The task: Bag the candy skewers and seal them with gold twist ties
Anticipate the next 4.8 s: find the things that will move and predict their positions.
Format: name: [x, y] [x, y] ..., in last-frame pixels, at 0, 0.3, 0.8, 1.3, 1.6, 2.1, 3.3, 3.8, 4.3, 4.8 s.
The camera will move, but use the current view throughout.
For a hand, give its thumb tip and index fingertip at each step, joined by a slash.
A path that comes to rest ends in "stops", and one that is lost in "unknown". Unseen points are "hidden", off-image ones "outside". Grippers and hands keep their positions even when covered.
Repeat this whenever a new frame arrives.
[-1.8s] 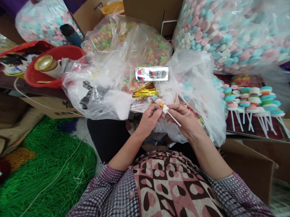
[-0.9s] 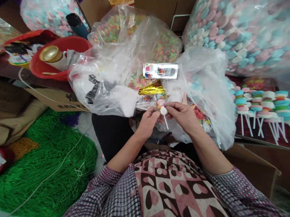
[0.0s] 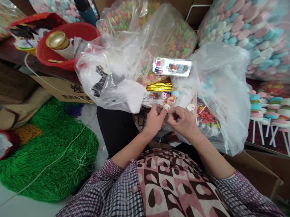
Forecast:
candy skewer in printed wrapper: [171, 102] [169, 101] [170, 100] [168, 100] [164, 99] [163, 98] [161, 99] [162, 100] [162, 101] [156, 102]
left hand: [167, 109]/[163, 109] [169, 106]/[165, 114] [169, 107]/[170, 107] [170, 108]/[168, 114] [169, 109]/[168, 114] [168, 107]/[167, 108] [168, 110]/[168, 112] [173, 112]/[165, 114] [166, 112]/[165, 113] [167, 114]/[166, 115]
right hand: [171, 115]/[171, 117] [170, 111]/[171, 107] [170, 109]/[172, 106] [171, 109]/[172, 106] [172, 106]/[171, 105] [169, 113]/[167, 107] [175, 111]/[171, 101] [175, 119]/[169, 108] [172, 119]/[171, 107] [174, 122]/[166, 110]

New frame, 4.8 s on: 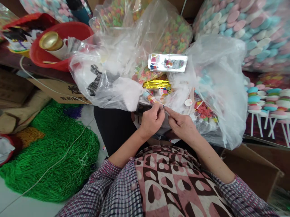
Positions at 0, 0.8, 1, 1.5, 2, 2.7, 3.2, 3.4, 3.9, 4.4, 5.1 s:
candy skewer in printed wrapper: [152, 99] [165, 96] [165, 96] [164, 97] [164, 97] [162, 100] [158, 98] [166, 97] [155, 101] [159, 103] [155, 101]
left hand: [163, 110]/[162, 112] [167, 109]/[164, 110] [166, 107]/[163, 111] [166, 106]/[162, 112] [166, 108]/[162, 113] [170, 112]/[167, 117] [166, 110]/[163, 116] [160, 99]/[164, 111] [157, 96]/[156, 97] [165, 104]/[165, 100] [156, 96]/[157, 98]
right hand: [171, 118]/[163, 107] [170, 106]/[166, 105] [169, 107]/[166, 107] [170, 107]/[169, 108] [171, 107]/[167, 108] [172, 111]/[169, 107] [168, 107]/[165, 103] [172, 105]/[168, 100] [181, 113]/[176, 111] [174, 114]/[170, 115] [176, 118]/[174, 118]

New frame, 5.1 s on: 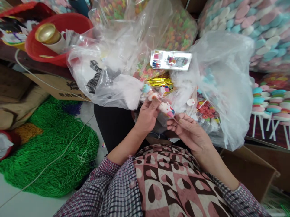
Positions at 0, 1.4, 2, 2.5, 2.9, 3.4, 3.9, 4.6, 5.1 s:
candy skewer in printed wrapper: [157, 100] [166, 93] [161, 96] [165, 94] [154, 102] [159, 105] [159, 107] [162, 111] [159, 110]
left hand: [158, 95]/[159, 97] [172, 107]/[170, 114] [170, 93]/[171, 95] [169, 96]/[173, 99] [147, 89]/[154, 87] [152, 91]/[159, 92] [153, 92]/[159, 95] [164, 93]/[166, 103] [157, 93]/[160, 103]
right hand: [178, 118]/[176, 118] [178, 115]/[174, 106] [178, 115]/[177, 101] [182, 115]/[184, 99] [179, 120]/[178, 114] [174, 124]/[173, 110] [171, 127]/[164, 123] [167, 130]/[164, 122] [166, 127]/[160, 121]

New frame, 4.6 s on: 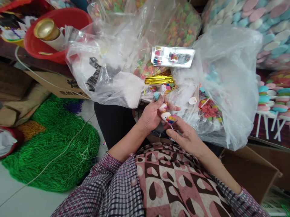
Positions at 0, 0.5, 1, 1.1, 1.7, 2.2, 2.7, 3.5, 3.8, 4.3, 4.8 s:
candy skewer in printed wrapper: [163, 109] [160, 109] [161, 108] [159, 107] [174, 89] [176, 88] [174, 90] [196, 103] [197, 101] [177, 87] [140, 76]
left hand: [165, 91]/[167, 102] [158, 91]/[161, 102] [158, 90]/[163, 98] [156, 89]/[161, 98] [181, 101]/[182, 104] [184, 107]/[181, 112] [187, 102]/[183, 104] [201, 121]/[188, 128] [188, 115]/[183, 121] [168, 100]/[166, 105] [144, 83]/[147, 93]
right hand: [168, 129]/[164, 121] [166, 126]/[161, 120] [176, 116]/[170, 115] [174, 119]/[167, 119] [178, 117]/[174, 122] [183, 113]/[179, 122] [178, 116]/[176, 128] [194, 105]/[188, 98] [194, 105]/[195, 96] [173, 88]/[171, 87] [161, 78]/[161, 81]

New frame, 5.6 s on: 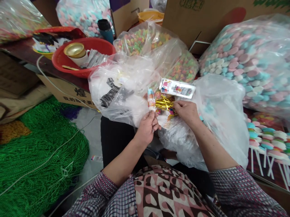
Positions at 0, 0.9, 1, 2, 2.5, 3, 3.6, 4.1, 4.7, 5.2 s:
candy skewer in printed wrapper: [152, 101] [152, 101] [152, 101] [161, 103] [164, 105] [168, 108] [182, 115] [174, 110] [176, 110] [190, 112]
gold twist tie: hidden hidden hidden [162, 113] [165, 116] [167, 119] [171, 126] [170, 122] [173, 122] hidden
left hand: [155, 107]/[157, 116] [156, 108]/[157, 116] [156, 108]/[157, 116] [163, 113]/[161, 119] unknown
right hand: [176, 104]/[173, 110] [168, 102]/[166, 104] [169, 102]/[167, 104] [167, 115]/[163, 115] [168, 120]/[165, 119] [170, 121]/[167, 120] [172, 127]/[170, 120] [172, 121]/[171, 124] [175, 124]/[173, 127] [177, 125]/[181, 131]

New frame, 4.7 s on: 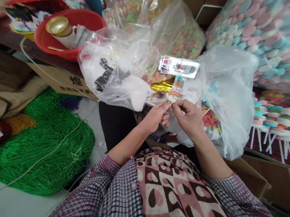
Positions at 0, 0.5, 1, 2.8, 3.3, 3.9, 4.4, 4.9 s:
candy skewer in printed wrapper: [176, 90] [191, 88] [185, 96] hidden hidden hidden hidden hidden
empty printed candy wrapper: hidden hidden hidden hidden hidden hidden [170, 91] [196, 92]
left hand: [172, 100]/[170, 111] [178, 105]/[178, 99] [188, 114]/[195, 117] [164, 94]/[161, 93] [162, 90]/[161, 90] [163, 88]/[162, 91] [171, 88]/[168, 93] [177, 79]/[177, 81]
right hand: [175, 105]/[173, 108] [176, 104]/[181, 110] [188, 86]/[192, 94] unknown

